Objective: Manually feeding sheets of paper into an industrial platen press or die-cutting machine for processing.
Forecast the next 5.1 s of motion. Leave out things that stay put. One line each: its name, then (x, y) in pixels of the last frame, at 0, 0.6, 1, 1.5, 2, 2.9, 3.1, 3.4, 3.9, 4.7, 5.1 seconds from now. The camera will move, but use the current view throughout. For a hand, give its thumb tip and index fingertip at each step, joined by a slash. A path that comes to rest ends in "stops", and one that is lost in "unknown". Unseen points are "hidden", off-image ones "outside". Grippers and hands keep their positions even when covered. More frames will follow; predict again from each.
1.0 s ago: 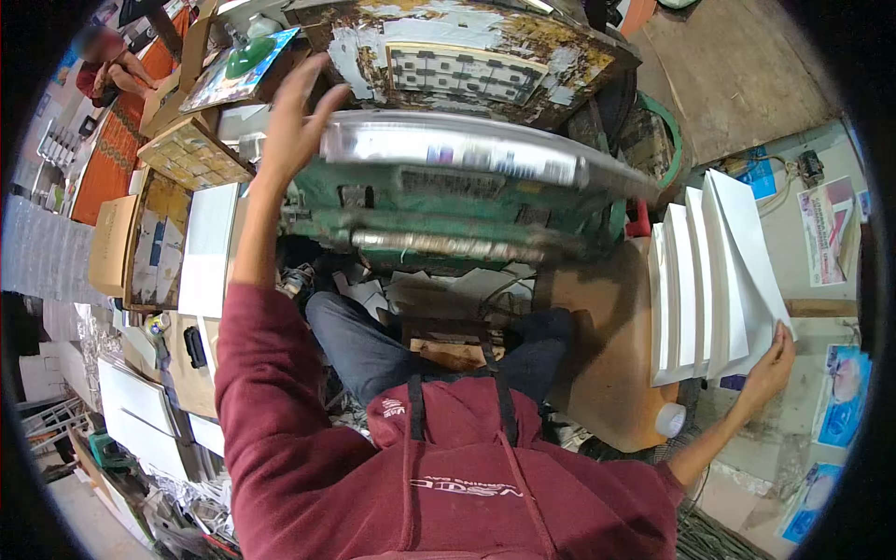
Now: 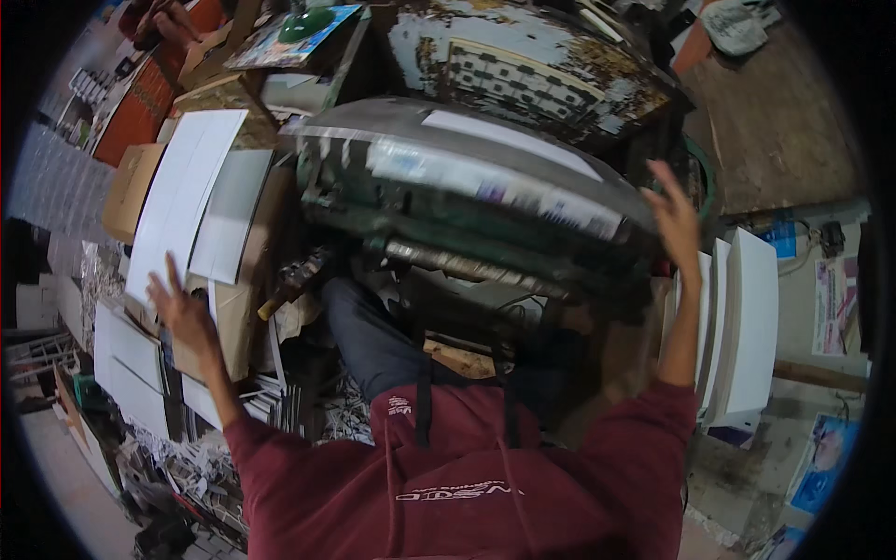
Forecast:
white paperboard sheet: (185, 203) (231, 210) (237, 211) (237, 211) (237, 211) hidden hidden hidden hidden hidden hidden
white paperboard sheet: (512, 141) hidden hidden hidden (518, 207) (228, 210) (228, 212) stops
white paperboard sheet: (753, 325) (752, 317) (753, 318) (763, 316) (755, 318) hidden hidden hidden hidden (542, 159) (542, 159)
white paperboard sheet: hidden hidden hidden hidden hidden (761, 303) (768, 305) (775, 313) (787, 292) (534, 218) (534, 260)
left hand: (183, 298)/(172, 254) (251, 245)/(219, 245) (296, 201)/(273, 176) (417, 120)/(416, 68) (465, 244)/(454, 187) (237, 257)/(219, 239) (248, 253)/(213, 250) (247, 256)/(207, 261) (227, 272)/(198, 290) (368, 333)/(339, 319) (396, 291)/(323, 260)
right hand: (649, 196)/(652, 170) (733, 394)/(752, 400) (735, 399)/(745, 403) (763, 396)/(763, 395) (727, 399)/(740, 382) (753, 412)/(764, 385) (766, 418)/(779, 398) (774, 418)/(779, 406) (802, 395)/(802, 383) (628, 281)/(626, 271) (660, 352)/(660, 343)

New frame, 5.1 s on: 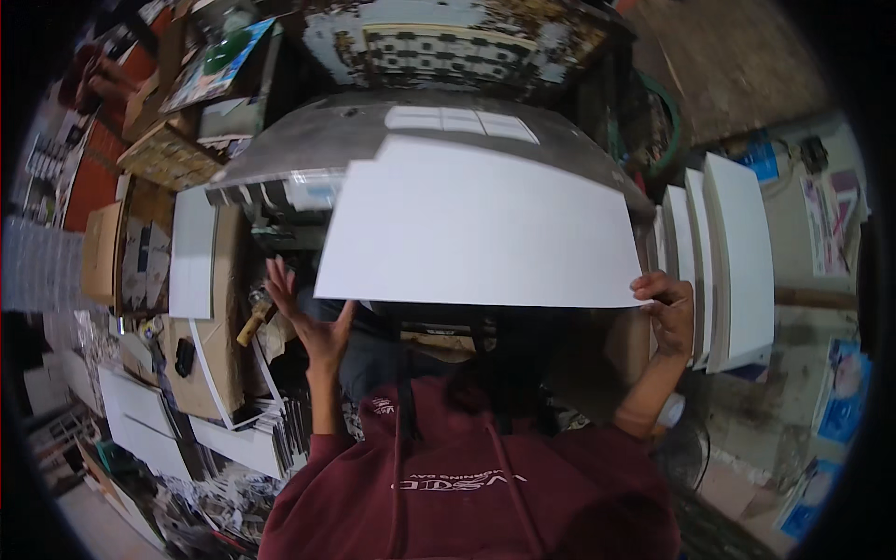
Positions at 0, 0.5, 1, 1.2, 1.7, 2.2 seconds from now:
white paperboard sheet: (483, 231) (486, 268) (471, 277) (471, 280) (534, 107) (448, 182)
left hand: (346, 294)/(264, 282) (379, 233)/(371, 223) (370, 247)/(368, 256) (371, 244)/(371, 242) (305, 136)/(307, 115) (353, 238)/(324, 199)
right hand: (641, 304)/(640, 294) (624, 253)/(622, 250) (602, 259)/(602, 252) (604, 259)/(603, 253) (717, 236)/(722, 220) (558, 230)/(563, 215)

